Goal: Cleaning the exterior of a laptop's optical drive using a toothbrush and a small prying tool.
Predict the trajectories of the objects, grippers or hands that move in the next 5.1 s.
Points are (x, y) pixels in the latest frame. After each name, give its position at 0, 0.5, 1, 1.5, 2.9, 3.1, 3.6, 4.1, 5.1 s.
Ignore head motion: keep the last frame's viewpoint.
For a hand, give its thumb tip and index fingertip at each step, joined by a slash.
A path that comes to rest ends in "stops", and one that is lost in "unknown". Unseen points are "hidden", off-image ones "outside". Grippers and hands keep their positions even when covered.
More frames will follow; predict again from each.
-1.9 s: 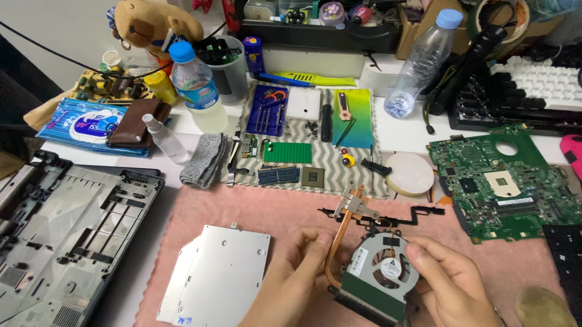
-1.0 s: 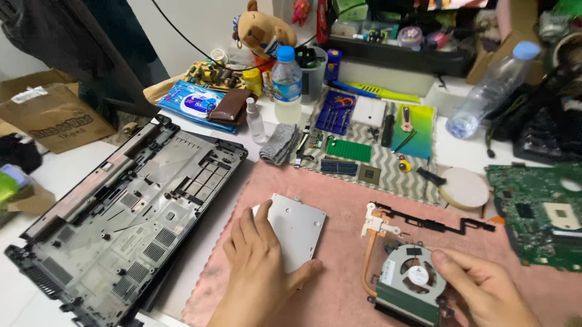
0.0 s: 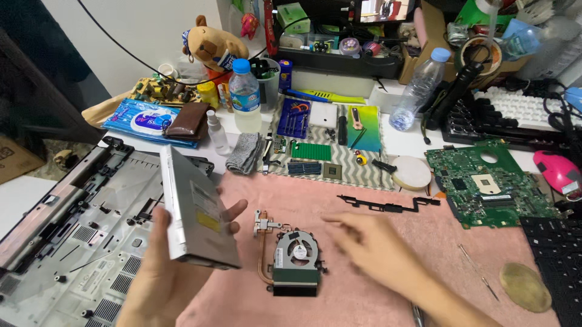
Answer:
silver laptop optical drive: (198, 211) (312, 228) (327, 235) (318, 265) (360, 257) (348, 241) (337, 222) (329, 238) (347, 243)
blue and gray toothbrush: (416, 313) (407, 267) (432, 228) (437, 221) (457, 216) (457, 219) (459, 239) (448, 242) (472, 242)
left hand: (160, 211)/(219, 193) (306, 221)/(305, 204) (292, 220)/(315, 213) (250, 232)/(293, 237) (303, 234)/(334, 232) (329, 234)/(331, 227) (345, 213)/(337, 204) (332, 237)/(322, 227) (325, 227)/(333, 223)
right hand: (329, 237)/(320, 223) (392, 275)/(399, 264) (422, 225)/(412, 218) (437, 226)/(420, 200) (463, 224)/(456, 207) (451, 234)/(446, 222) (421, 234)/(412, 220) (409, 235)/(398, 223) (450, 241)/(442, 224)

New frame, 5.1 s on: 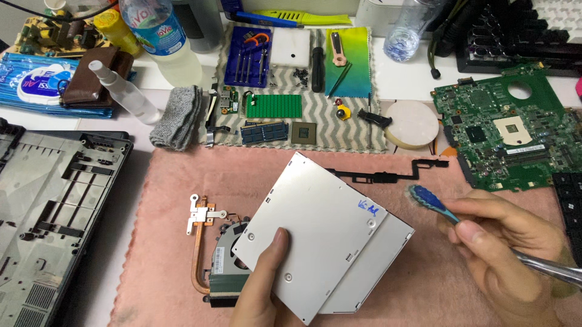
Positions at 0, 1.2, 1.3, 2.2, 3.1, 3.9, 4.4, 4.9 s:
silver laptop optical drive: (323, 236) (309, 223) (307, 221) (312, 224) (302, 217) (326, 229) (314, 219) (334, 237)
blue and gray toothbrush: (500, 243) (456, 306) (472, 296) (465, 259) (471, 287) (471, 253) (429, 313) (470, 251)
left hand: (282, 237)/(300, 219) (276, 235)/(287, 207) (275, 231)/(280, 210) (264, 231)/(297, 216) (258, 230)/(307, 212) (245, 230)/(312, 213) (245, 230)/(294, 210) (264, 234)/(324, 221)
right hand: (463, 232)/(454, 207) (393, 308)/(365, 302) (405, 305)/(380, 298) (407, 227)/(398, 212) (406, 291)/(382, 272) (414, 225)/(403, 209) (367, 310)/(351, 299) (416, 221)/(407, 204)

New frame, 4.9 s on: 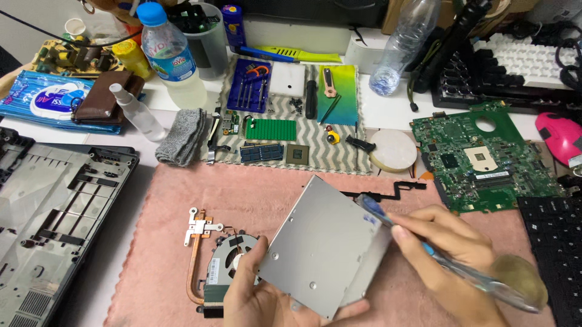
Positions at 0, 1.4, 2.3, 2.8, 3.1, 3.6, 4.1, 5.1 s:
silver laptop optical drive: (325, 247) (306, 235) (309, 237) (310, 237) (310, 237) (308, 234) (311, 235) (317, 238)
blue and gray toothbrush: (444, 261) (402, 315) (431, 269) (433, 270) (430, 272) (406, 319) (424, 280) (436, 268)
left hand: (261, 243)/(315, 233) (248, 238)/(300, 222) (244, 239)/(288, 226) (247, 239)/(299, 227) (244, 238)/(298, 223) (243, 239)/(288, 227) (250, 241)/(298, 227) (260, 241)/(310, 224)
right hand: (397, 234)/(389, 218) (347, 302)/(335, 292) (384, 240)/(377, 227) (387, 241)/(380, 229) (383, 245)/(375, 233) (353, 316)/(344, 312) (371, 270)/(362, 249) (380, 251)/(375, 239)

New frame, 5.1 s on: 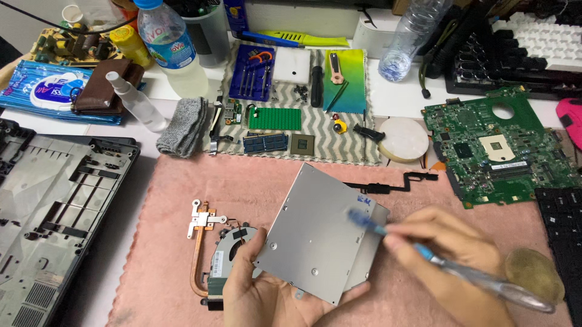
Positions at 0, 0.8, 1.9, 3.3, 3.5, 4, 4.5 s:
silver laptop optical drive: (321, 233) (330, 241) (330, 239) (334, 246) (335, 251) (338, 247) (340, 255)
blue and gray toothbrush: (446, 264) (453, 259) (397, 314) (399, 314) (430, 267) (395, 307) (414, 281)
left hand: (262, 235)/(314, 217) (270, 237)/(318, 223) (278, 240)/(328, 229) (287, 245)/(337, 232) (289, 247)/(320, 237) (295, 249)/(343, 238) (296, 245)/(342, 236)
right hand: (387, 245)/(382, 233) (403, 230)/(401, 224) (347, 311)/(342, 303) (348, 307)/(346, 300) (384, 252)/(383, 236) (341, 303)/(339, 292) (365, 271)/(360, 255)

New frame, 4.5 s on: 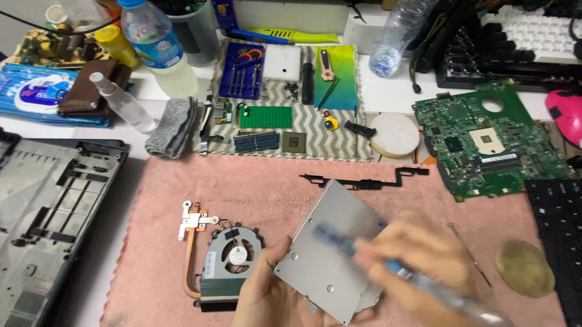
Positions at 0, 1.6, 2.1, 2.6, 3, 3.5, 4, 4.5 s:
silver laptop optical drive: (335, 251) (354, 258) (337, 257) (374, 261) (362, 259) (365, 258) (370, 265) (342, 257)
blue and gray toothbrush: (407, 274) (450, 249) (467, 242) (479, 272) (464, 285) (330, 307) (517, 301) (523, 316)
left hand: (290, 242)/(336, 232) (306, 276)/(298, 284) (341, 309)/(328, 242) (360, 304)/(365, 244) (362, 320)/(357, 237) (355, 314)/(356, 242) (333, 309)/(358, 248) (345, 286)/(345, 244)
right hand: (359, 267)/(354, 251) (406, 212)/(405, 212) (431, 207)/(432, 187) (445, 231)/(449, 214) (425, 251)/(432, 229) (358, 299)/(370, 301) (457, 245)/(446, 230) (474, 256)/(465, 239)

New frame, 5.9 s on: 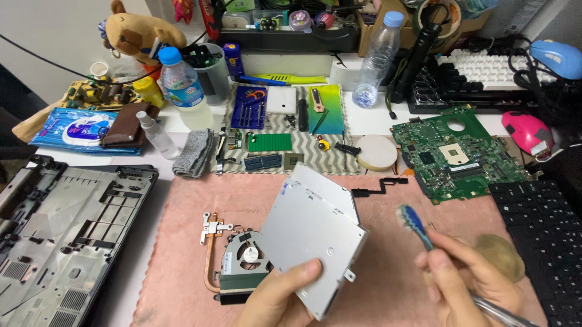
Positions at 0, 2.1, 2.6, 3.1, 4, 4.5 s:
silver laptop optical drive: (312, 238) (320, 246) (319, 246) (312, 242) (336, 278) (333, 275)
blue and gray toothbrush: (459, 282) (334, 307) (351, 304) (371, 300) (412, 280) (404, 280)
left hand: (318, 266)/(324, 231) (315, 258)/(333, 246) (315, 258)/(332, 245) (327, 265)/(328, 238) (321, 254)/(318, 262) (317, 253)/(319, 248)
right hand: (436, 262)/(433, 236) (345, 306)/outside unknown

